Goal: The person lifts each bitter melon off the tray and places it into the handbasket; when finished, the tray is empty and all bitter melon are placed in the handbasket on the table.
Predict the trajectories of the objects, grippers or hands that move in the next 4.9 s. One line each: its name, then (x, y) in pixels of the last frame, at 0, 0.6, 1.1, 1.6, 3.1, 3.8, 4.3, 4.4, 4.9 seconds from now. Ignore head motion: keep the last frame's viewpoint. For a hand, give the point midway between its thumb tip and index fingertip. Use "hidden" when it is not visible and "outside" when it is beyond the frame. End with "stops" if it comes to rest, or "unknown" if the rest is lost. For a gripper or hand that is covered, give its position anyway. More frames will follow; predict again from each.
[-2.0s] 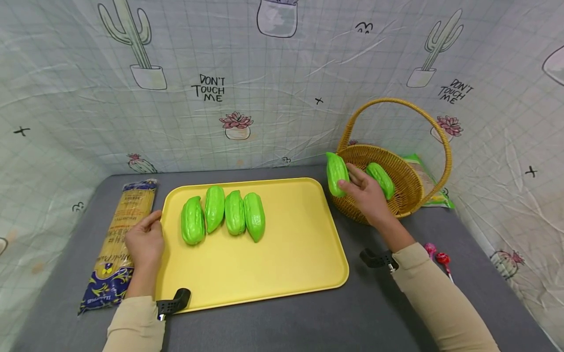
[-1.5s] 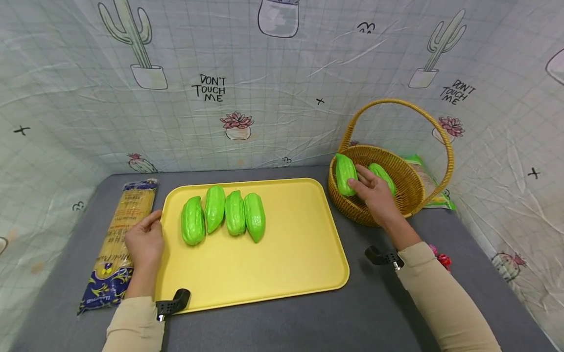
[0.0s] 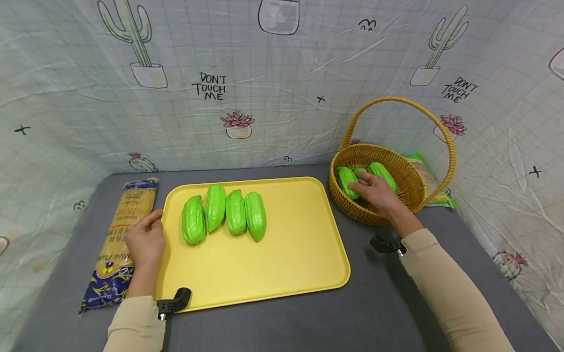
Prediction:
right hand: (351, 177) (358, 176) (359, 177) (359, 179) (366, 175) (366, 166) (348, 166) (344, 167) (317, 179)

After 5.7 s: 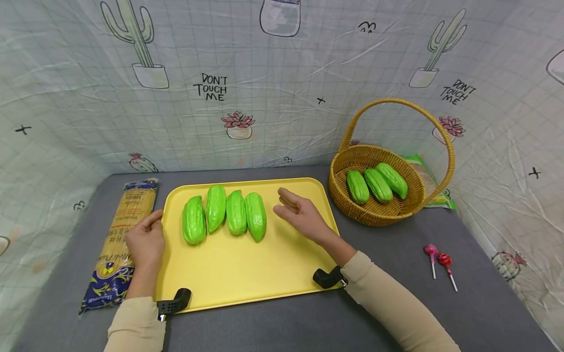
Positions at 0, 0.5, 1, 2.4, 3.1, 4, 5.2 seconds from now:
green bitter melon: (256, 216) (256, 216) (254, 216) hidden (256, 216) (268, 208) (315, 183)
right hand: (275, 198) (260, 206) (256, 208) unknown

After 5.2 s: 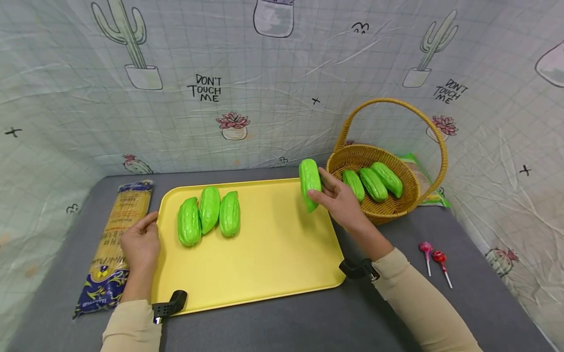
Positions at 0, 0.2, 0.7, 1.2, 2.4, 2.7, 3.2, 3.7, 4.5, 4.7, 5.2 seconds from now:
green bitter melon: (310, 184) (318, 180) (338, 171) (349, 168) (341, 178) (342, 180) (339, 181) (340, 185) stops
right hand: (313, 179) (322, 173) (343, 165) (352, 162) (343, 174) (342, 175) (341, 178) (339, 185) (340, 184) (343, 184) (346, 183)

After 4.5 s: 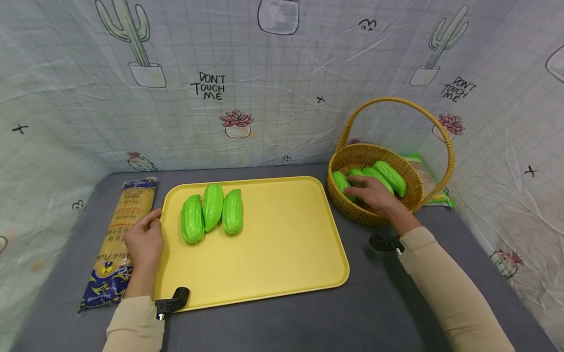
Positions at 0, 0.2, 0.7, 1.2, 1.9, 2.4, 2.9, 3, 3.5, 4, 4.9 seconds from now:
right hand: (344, 183) (346, 183) (350, 183) (343, 177) (316, 182) (297, 187) (275, 197) (271, 198) (259, 206) (247, 207) (232, 205)

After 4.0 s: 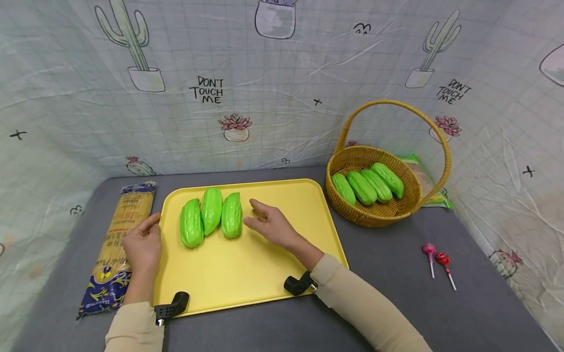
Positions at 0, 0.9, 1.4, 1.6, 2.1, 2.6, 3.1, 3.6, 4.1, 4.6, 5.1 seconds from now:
green bitter melon: (232, 216) (231, 215) (230, 215) (230, 215) (231, 215) (232, 215) (234, 214) (236, 213) (240, 211) (246, 209) (251, 205)
right hand: (246, 209) (231, 207) (227, 209) (227, 209) (229, 209) (230, 209) (233, 208) (234, 207) (239, 206) (245, 204) (249, 200)

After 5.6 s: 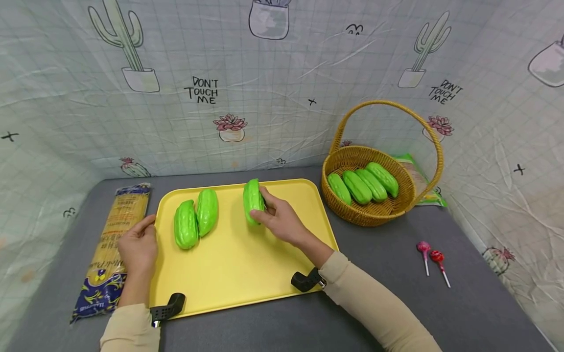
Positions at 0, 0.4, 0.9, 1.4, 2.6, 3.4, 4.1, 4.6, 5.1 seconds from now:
green bitter melon: (254, 201) (259, 201) (264, 198) (273, 195) (309, 174) (342, 164) (366, 162) (370, 165) (369, 171)
right hand: (252, 198) (258, 197) (264, 195) (273, 191) (313, 171) (348, 161) (370, 156) (373, 159) (371, 165)

